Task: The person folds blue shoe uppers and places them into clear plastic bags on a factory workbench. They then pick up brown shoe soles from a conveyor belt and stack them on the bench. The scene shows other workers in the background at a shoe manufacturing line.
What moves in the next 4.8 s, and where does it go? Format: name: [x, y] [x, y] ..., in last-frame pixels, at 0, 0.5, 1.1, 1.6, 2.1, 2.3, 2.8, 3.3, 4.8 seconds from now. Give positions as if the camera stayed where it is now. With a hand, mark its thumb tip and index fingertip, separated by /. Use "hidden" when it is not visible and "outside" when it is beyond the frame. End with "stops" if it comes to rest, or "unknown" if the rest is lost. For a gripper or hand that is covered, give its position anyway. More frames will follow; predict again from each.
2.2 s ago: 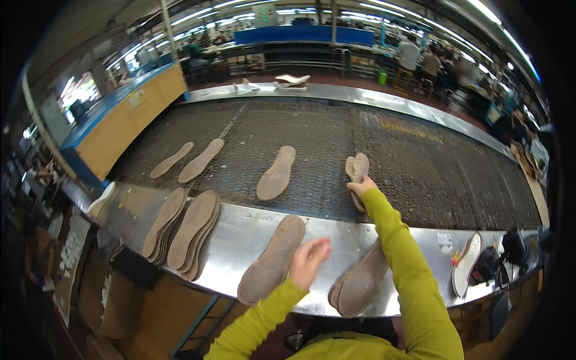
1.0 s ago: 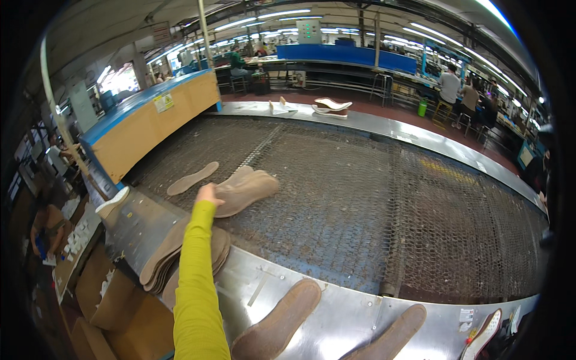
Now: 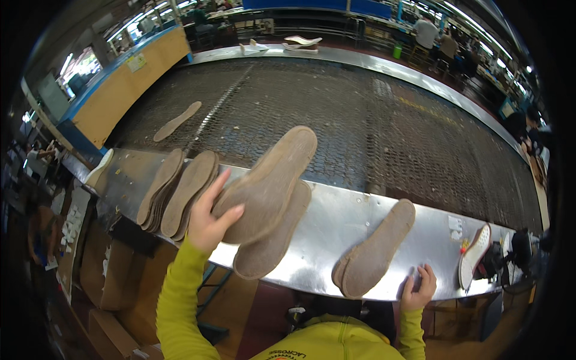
bunch of brown shoe soles: [266, 184] [280, 231] hidden hidden hidden hidden hidden hidden hidden
small stack of brown soles: [375, 249] [374, 244] [461, 248] [326, 261] [194, 182] hidden hidden hidden hidden
stack of large brown soles: [275, 236] [275, 236] [275, 236] [275, 236] [275, 236] [275, 236] [275, 222] [270, 218] [238, 221]
left hand: [239, 214]/[228, 174] [290, 272]/[278, 253] [302, 283]/[303, 267] [276, 281]/[272, 258] [202, 214]/[179, 193] [201, 218]/[180, 192] [289, 273]/[276, 234] [265, 259]/[259, 226] [210, 213]/[183, 192]
right hand: [412, 279]/[421, 268] [341, 289]/[373, 253] [470, 305]/[473, 259] [421, 266]/[358, 242] [413, 267]/[386, 253] [393, 271]/[376, 258] [363, 278]/[364, 265] [361, 281]/[365, 266] [281, 258]/[281, 228]

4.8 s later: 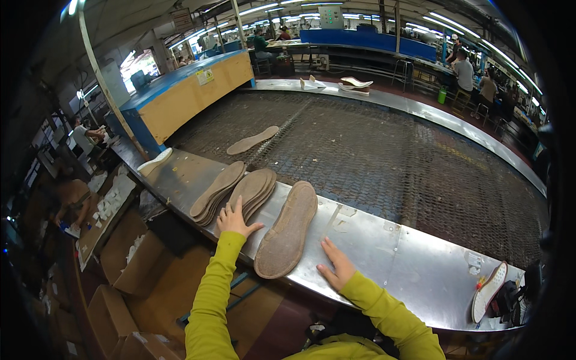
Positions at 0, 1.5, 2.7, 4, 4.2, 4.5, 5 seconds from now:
brown shoe sole: [252, 140] [252, 140] [252, 140] [271, 139] [272, 142] stops
stack of brown soles: [249, 196] [222, 178] [226, 197] [253, 205] stops
stack of brown soles: [215, 192] [213, 177] [220, 191] hidden hidden hidden hidden
left hand: [260, 222]/[239, 199] [217, 201]/[209, 164] [227, 207]/[213, 186] [260, 157]/[250, 146] [257, 154]/[245, 147] [253, 161]/[247, 154] [253, 160]/[237, 148]
right hand: [317, 269]/[322, 243] [320, 270]/[320, 259] [319, 267]/[321, 260] unknown

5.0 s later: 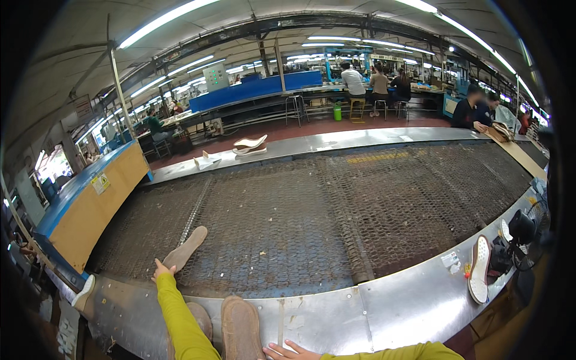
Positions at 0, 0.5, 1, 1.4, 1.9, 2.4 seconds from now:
brown shoe sole: [184, 250] [202, 247] [245, 350] hidden hidden hidden
stack of large brown soles: [241, 331] [241, 331] [241, 353] outside hidden hidden
green bottle: hidden hidden hidden [412, 333] [412, 333] [399, 330]
left hand: [175, 269]/[155, 260] [183, 253]/[181, 237] outside [372, 346]/[362, 335] [440, 340]/[446, 326] [431, 337]/[437, 301]
right hand: outside outside/[258, 351] outside unknown

